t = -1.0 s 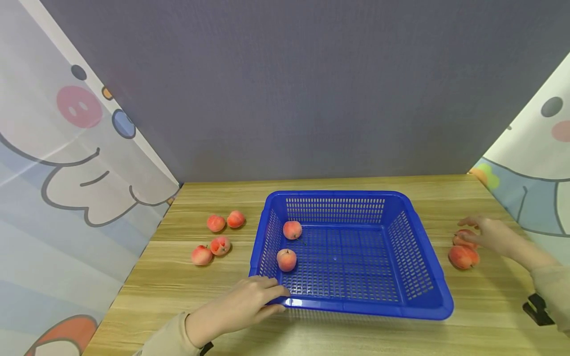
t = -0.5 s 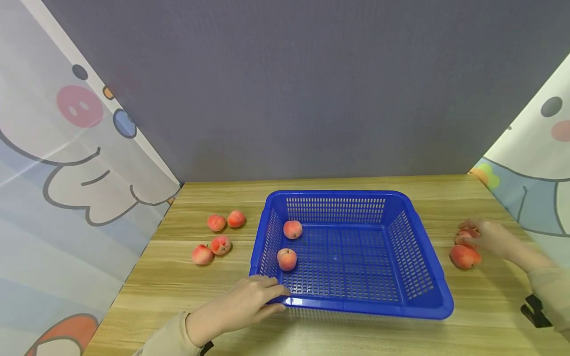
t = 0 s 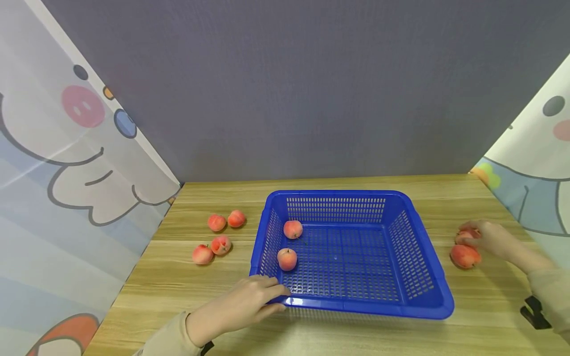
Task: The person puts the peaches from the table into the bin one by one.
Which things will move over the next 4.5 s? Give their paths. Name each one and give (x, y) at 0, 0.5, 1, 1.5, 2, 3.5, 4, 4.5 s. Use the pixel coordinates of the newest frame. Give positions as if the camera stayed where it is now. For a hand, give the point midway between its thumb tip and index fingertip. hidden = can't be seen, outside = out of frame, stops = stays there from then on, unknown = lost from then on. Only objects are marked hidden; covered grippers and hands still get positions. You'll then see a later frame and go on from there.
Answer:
small pink peach: (467, 237) (467, 237) (469, 233) (470, 220) (462, 208) (400, 188) (373, 188) (348, 195)
right hand: (467, 240) (466, 241) (471, 236) (468, 223) (460, 209) (398, 191) (369, 192) (344, 197)

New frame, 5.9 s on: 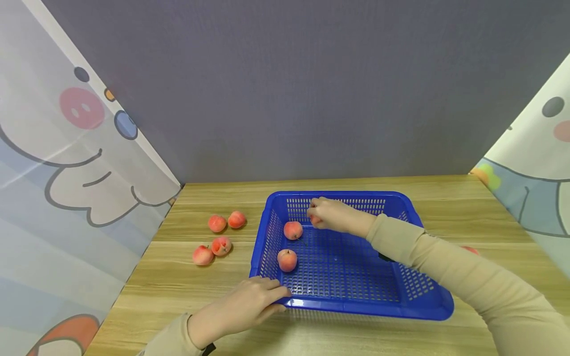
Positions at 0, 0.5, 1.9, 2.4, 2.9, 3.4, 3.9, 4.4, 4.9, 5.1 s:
small pink peach: (318, 220) (317, 226) stops
right hand: (313, 225) (313, 231) (312, 236) (311, 237) (311, 237) (312, 232) (315, 221) (333, 209) (355, 201) (364, 198)

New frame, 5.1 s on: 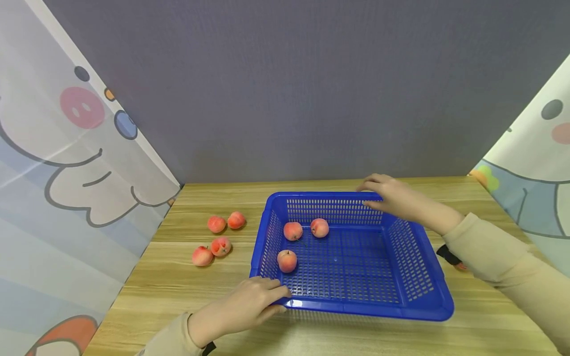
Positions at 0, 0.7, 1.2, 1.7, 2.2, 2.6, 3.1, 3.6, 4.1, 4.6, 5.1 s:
larger red-orange peach: (460, 265) (460, 265) (460, 265) (460, 265) (460, 265) (460, 265) (461, 257) (460, 256) (462, 254) (462, 240) (458, 227)
right hand: (364, 199) (410, 197) (434, 208) (445, 225) (456, 247) (462, 260) (461, 264) (461, 263) (463, 260) (464, 245) (461, 232)

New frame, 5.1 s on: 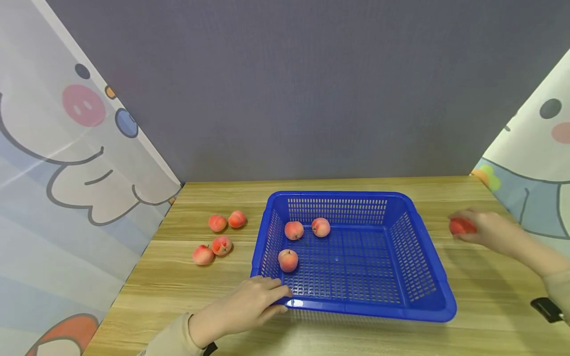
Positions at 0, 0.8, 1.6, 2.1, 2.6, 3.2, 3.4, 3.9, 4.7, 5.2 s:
larger red-orange peach: (462, 226) (446, 210) (409, 202) (381, 204) (352, 210) (329, 225) (325, 230) (320, 238) (316, 253) (316, 257)
right hand: (463, 232) (446, 215) (406, 207) (376, 209) (349, 218) (326, 232) (322, 237) (316, 248) (312, 263) (312, 267)

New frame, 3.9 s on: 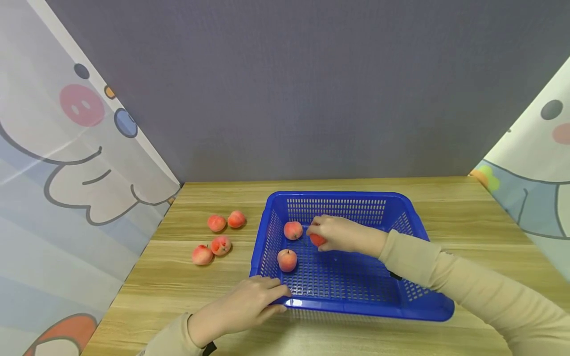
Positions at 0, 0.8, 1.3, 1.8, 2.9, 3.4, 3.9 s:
larger red-orange peach: (319, 238) (315, 253) stops
right hand: (315, 248) (311, 263) (311, 267) (310, 269) (310, 270) (308, 264) (317, 251)

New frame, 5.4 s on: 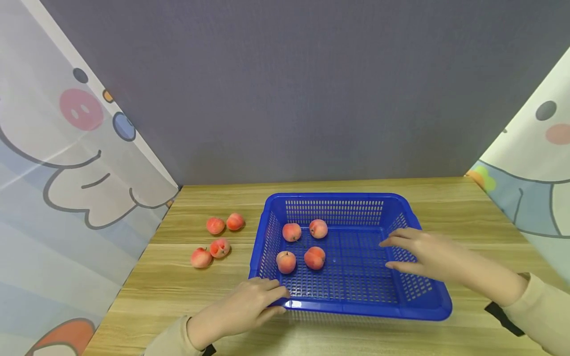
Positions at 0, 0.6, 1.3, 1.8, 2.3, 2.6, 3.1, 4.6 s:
left hand: (285, 314) (286, 313) (286, 313) (286, 313) (286, 313) (287, 314) (267, 286) (203, 257)
right hand: (387, 263) (397, 296) (404, 318) (405, 322) stops

